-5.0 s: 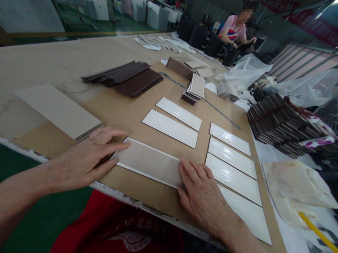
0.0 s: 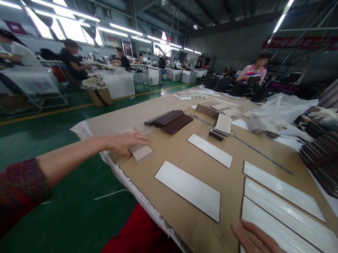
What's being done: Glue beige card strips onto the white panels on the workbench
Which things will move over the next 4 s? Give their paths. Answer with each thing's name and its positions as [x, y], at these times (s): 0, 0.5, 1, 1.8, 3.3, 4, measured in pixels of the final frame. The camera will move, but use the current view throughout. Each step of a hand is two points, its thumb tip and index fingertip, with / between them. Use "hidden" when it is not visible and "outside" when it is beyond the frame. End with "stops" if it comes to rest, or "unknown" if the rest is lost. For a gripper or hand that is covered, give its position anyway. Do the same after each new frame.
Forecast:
white glossy panel: [189, 189] [189, 189] [188, 189] [187, 188] [188, 203] [180, 201]
beige card strip: [136, 145] [138, 146] [152, 152] [218, 171] [188, 186] [183, 185]
left hand: [131, 147]/[149, 144] [131, 145]/[146, 144] [147, 158]/[160, 146] [161, 185]/[169, 159] [160, 175]/[169, 160] [161, 176]/[170, 167]

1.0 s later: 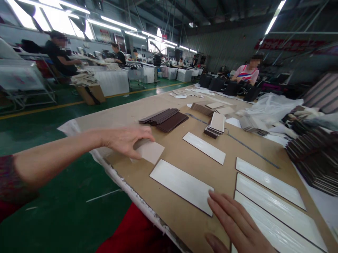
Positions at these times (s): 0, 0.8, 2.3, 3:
white glossy panel: [182, 186] [182, 185] [182, 199] [175, 197]
beige card strip: [147, 150] [211, 167] [182, 182] [178, 181]
left hand: [141, 156]/[154, 144] [155, 182]/[164, 157] [155, 173]/[164, 158] [156, 174]/[165, 164]
right hand: [210, 227]/[204, 195] [240, 202]/[241, 178] [208, 202]/[206, 181] [208, 209]/[201, 185]

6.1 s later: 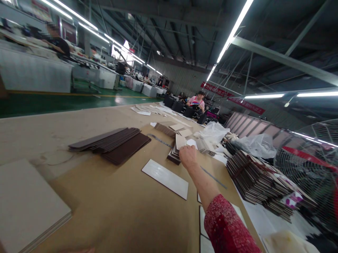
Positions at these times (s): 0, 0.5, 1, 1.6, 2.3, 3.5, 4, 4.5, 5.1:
white glossy panel: [166, 178] [166, 178] [156, 178] outside outside stops
beige card strip: [26, 204] [26, 204] [26, 204] [26, 204] [29, 209] [40, 201] [110, 225] [132, 181] [120, 184]
right hand: [179, 154]/[182, 150] [176, 156]/[179, 152] [161, 191]/[165, 177] outside outside outside [115, 247]/[118, 209] outside/[127, 213] outside/[119, 224]

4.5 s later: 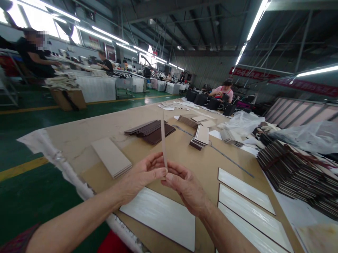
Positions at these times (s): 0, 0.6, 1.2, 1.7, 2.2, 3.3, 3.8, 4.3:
white glossy panel: [160, 216] [160, 216] [160, 216] [160, 216] [160, 216] [149, 222] stops
beige card strip: [164, 144] [158, 144] [155, 152] [193, 144] [196, 165] [166, 220] [163, 215] [162, 216]
beige card strip: hidden hidden [152, 148] [103, 148] [109, 154] [106, 156] stops
left hand: [167, 170]/[167, 154] [163, 171]/[166, 160] [157, 176]/[162, 162] [109, 157]/[111, 156] [104, 158]/[93, 157] [131, 216]/[141, 182] [132, 210]/[142, 183] [132, 210]/[142, 183]
right hand: [165, 176]/[162, 162] [160, 180]/[158, 166] [159, 183]/[154, 168] [199, 172]/[195, 164] [212, 205]/[210, 183] [197, 237]/[185, 213] [192, 237]/[181, 214] [191, 236]/[181, 213]

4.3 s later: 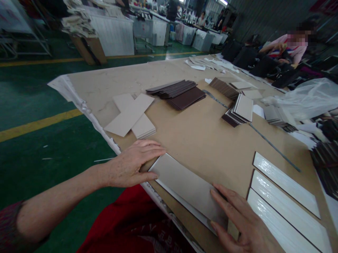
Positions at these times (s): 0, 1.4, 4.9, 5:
beige card strip: [187, 188] [176, 181] [244, 101] [244, 101]
left hand: [158, 176]/[168, 153] [158, 174]/[166, 160] unknown
right hand: [219, 216]/[210, 192] [211, 226]/[206, 197] [234, 104]/[245, 104] [234, 105]/[245, 101]

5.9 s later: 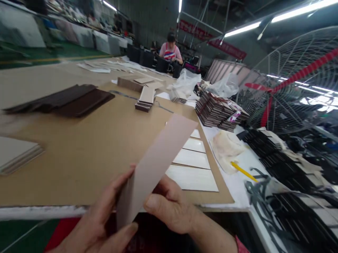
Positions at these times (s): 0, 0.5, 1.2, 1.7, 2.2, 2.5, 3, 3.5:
beige card strip: [156, 165] [282, 190] [211, 174] [150, 177] [140, 177] [140, 177] stops
white glossy panel: [191, 179] [193, 178] [157, 180] [111, 172] [126, 182] stops
right hand: [144, 208]/[133, 169] [271, 212]/[249, 181] [218, 206]/[218, 177] [170, 186]/[163, 169] [161, 184]/[154, 170] [161, 184]/[154, 170] [160, 184]/[152, 171] [160, 185]/[153, 173]

